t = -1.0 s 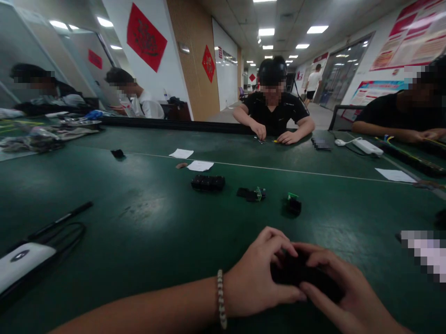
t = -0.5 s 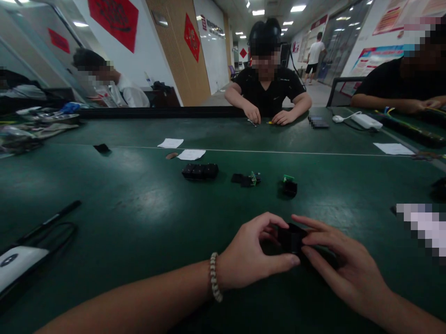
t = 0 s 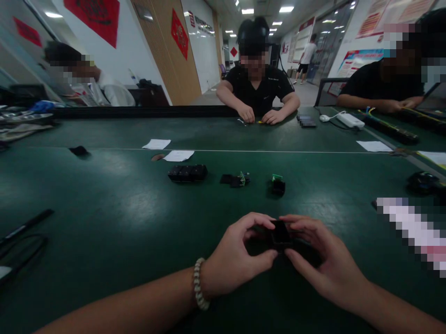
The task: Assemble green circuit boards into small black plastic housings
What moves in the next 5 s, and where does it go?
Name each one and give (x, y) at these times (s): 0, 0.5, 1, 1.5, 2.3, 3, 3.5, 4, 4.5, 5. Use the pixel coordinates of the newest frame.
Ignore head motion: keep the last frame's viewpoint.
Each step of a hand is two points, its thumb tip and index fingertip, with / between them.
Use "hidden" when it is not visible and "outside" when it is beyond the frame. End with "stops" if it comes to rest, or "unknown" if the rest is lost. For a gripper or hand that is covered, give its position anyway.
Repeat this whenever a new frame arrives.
small black plastic housing: (280, 235) (278, 242) (277, 245) (278, 249) (278, 251) (273, 239) (273, 243) (276, 247) (275, 240) (277, 242)
left hand: (278, 259)/(276, 233) (278, 263)/(278, 236) (276, 267)/(275, 242) (277, 271)/(275, 245) (280, 273)/(275, 241) (273, 255)/(272, 230) (273, 257)/(275, 237) (277, 261)/(278, 242) (273, 256)/(276, 239) (269, 258)/(275, 231)
right hand: (291, 251)/(289, 232) (291, 254)/(286, 237) (293, 257)/(285, 244) (296, 262)/(285, 247) (297, 258)/(284, 245) (293, 247)/(288, 248) (292, 246)/(286, 247) (293, 246)/(292, 253) (293, 249)/(291, 254) (296, 246)/(290, 244)

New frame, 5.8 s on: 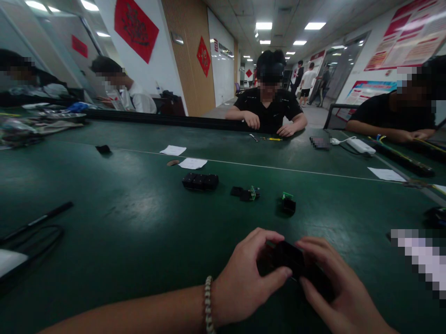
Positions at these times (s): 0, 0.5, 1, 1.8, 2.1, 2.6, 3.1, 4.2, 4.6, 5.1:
left hand: (288, 275)/(286, 244) (287, 269)/(282, 243) (280, 260)/(283, 245) (281, 268)/(284, 246) (277, 266)/(283, 246) (275, 267)/(283, 251) (276, 266)/(283, 253) (280, 271)/(285, 263) (285, 268)/(284, 256) (282, 271)/(288, 260)
right hand: (307, 274)/(295, 249) (305, 273)/(295, 254) (305, 270)/(292, 249) (305, 271)/(298, 261) (312, 267)/(297, 264) (307, 267)/(300, 262) (307, 268)/(301, 262) (307, 267)/(303, 266) (308, 269)/(304, 268) (305, 268)/(301, 271)

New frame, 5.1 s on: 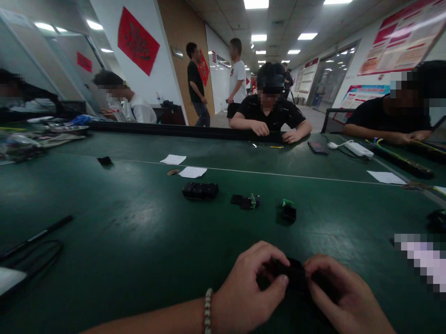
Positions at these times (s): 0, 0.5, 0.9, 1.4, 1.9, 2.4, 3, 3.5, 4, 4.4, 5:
small black plastic housing: (294, 276) (295, 274) (295, 276) (295, 274) (295, 268) (294, 267) (296, 262) (295, 264) (294, 267) (294, 267) (295, 263)
left hand: (285, 283)/(290, 271) (289, 286)/(295, 275) (288, 280)/(293, 266) (286, 282)/(294, 274) (284, 281)/(289, 271) (287, 279)/(286, 264) (293, 282)/(284, 248) (288, 282)/(285, 247) (291, 290)/(287, 257) (291, 287)/(286, 256) (286, 276)/(286, 246)
right hand: (309, 279)/(305, 282) (309, 282)/(306, 279) (313, 279)/(308, 282) (311, 283)/(312, 286) (310, 272)/(303, 265) (305, 282)/(296, 261) (310, 279)/(302, 259) (308, 282)/(303, 248) (308, 281)/(300, 259) (310, 281)/(301, 257) (308, 279)/(303, 258)

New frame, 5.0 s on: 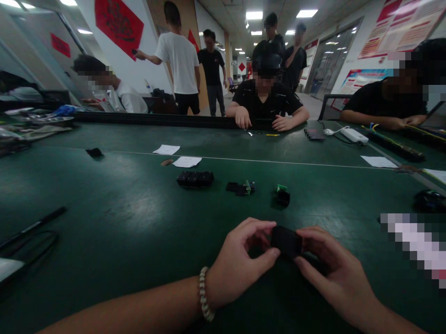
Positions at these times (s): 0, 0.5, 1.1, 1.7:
small black plastic housing: (286, 242) (285, 245) (277, 246) (276, 248)
left hand: (278, 254)/(279, 228) (287, 267)/(279, 227) (287, 271)/(281, 230) (288, 277)/(280, 228)
right hand: (299, 256)/(294, 237) (298, 259)/(293, 238) (298, 265)/(285, 246) (298, 270)/(285, 247)

